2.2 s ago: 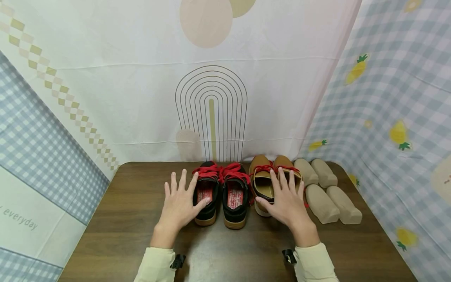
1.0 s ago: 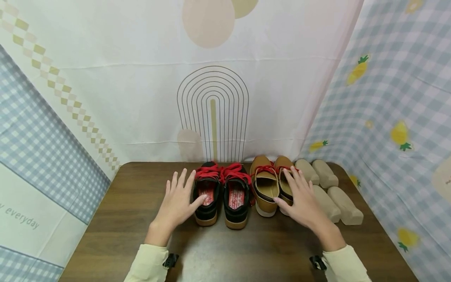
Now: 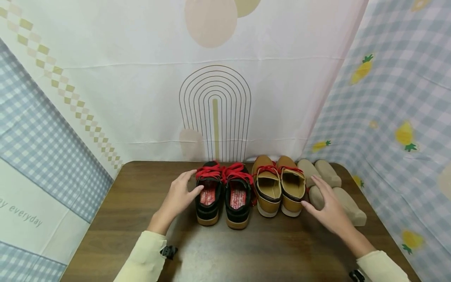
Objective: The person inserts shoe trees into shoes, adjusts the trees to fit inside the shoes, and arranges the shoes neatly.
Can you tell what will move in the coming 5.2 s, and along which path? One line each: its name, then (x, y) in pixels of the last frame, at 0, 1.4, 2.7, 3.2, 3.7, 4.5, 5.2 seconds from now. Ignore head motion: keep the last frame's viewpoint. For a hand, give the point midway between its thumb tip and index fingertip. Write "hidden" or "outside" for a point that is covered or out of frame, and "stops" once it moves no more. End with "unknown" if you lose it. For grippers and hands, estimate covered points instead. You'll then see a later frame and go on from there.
beige shoe tree: (318, 199) (318, 199) (323, 203) (322, 203) (323, 200) (323, 192) (316, 187)
right hand: (307, 188) (330, 203) (334, 209) (335, 210) (336, 207) (339, 200) (333, 195)

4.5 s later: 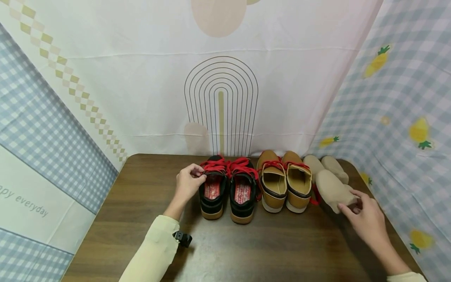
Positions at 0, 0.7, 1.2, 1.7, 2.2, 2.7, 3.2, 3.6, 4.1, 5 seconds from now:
beige shoe tree: (334, 191) (328, 186) (314, 182) (302, 181) (290, 178) (278, 177) (268, 178) (260, 180) (250, 185) (236, 190)
right hand: (346, 198) (340, 193) (327, 190) (314, 187) (303, 182) (293, 180) (283, 181) (274, 182) (263, 185) (248, 190)

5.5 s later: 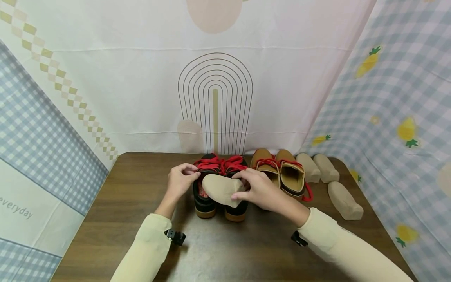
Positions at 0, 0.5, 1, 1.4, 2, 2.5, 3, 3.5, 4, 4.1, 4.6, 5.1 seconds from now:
beige shoe tree: (222, 190) (218, 188) (214, 188) (210, 187) (209, 188) (208, 188) (206, 188) (206, 187) (206, 186) stops
right hand: (233, 189) (228, 188) (221, 186) (216, 187) (212, 186) (211, 186) (207, 184) (207, 180) (209, 180) stops

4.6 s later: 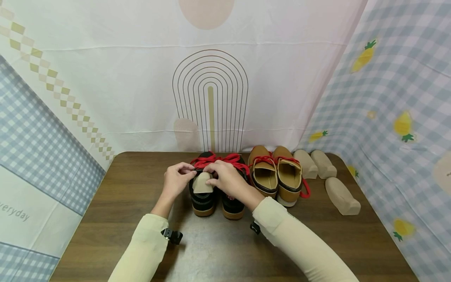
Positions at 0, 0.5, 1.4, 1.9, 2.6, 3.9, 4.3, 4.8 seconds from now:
right hand: (206, 177) (206, 175) (204, 174) (203, 173) (204, 174) (205, 173) (211, 173) (224, 176)

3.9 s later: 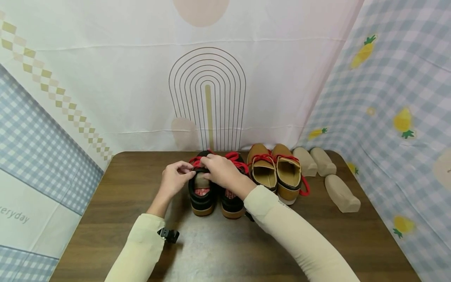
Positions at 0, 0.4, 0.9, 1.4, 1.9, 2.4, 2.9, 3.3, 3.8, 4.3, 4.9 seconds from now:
left hand: (196, 170) (194, 168) (201, 166) (211, 168) (221, 169) (226, 169) stops
right hand: (203, 172) (209, 173) (222, 176) (240, 178) (257, 181) (280, 179) (297, 182) (309, 182) (321, 183) (334, 186) (347, 194)

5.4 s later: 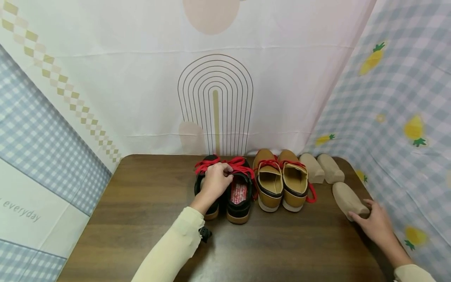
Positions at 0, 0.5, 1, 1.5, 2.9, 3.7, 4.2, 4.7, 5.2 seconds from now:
beige shoe tree: (350, 201) (349, 200) (350, 202) (349, 197) (329, 180) (311, 176) (301, 177) (287, 179) (276, 184)
right hand: (358, 204) (358, 206) (359, 207) (358, 204) (341, 189) (325, 183) (314, 184) (302, 184) (293, 187)

